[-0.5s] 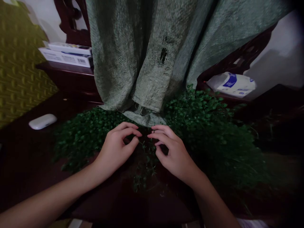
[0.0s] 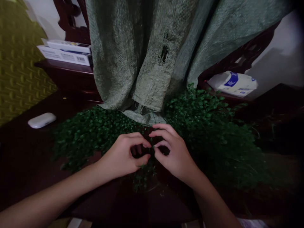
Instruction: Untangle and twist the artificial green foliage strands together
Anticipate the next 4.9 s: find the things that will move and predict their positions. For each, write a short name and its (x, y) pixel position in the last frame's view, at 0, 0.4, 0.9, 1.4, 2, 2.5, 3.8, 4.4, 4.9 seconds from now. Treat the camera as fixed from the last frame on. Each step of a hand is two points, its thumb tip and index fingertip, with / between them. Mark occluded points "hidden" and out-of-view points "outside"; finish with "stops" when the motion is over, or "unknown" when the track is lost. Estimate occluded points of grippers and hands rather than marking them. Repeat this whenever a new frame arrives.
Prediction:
thin artificial green foliage sprig: (145, 166) (144, 167) (146, 172) (141, 174) (144, 173) (142, 175) hidden hidden (134, 168)
left hand: (148, 153)/(151, 151) (152, 155)/(147, 156) (152, 149)/(151, 153) (147, 153)/(144, 156) (146, 148)/(144, 153) (146, 152)/(140, 155) unknown
right hand: (158, 150)/(148, 141) (155, 152)/(150, 138) (154, 152)/(147, 147) (150, 155)/(146, 152) (150, 153)/(148, 157) (151, 156)/(148, 164) unknown

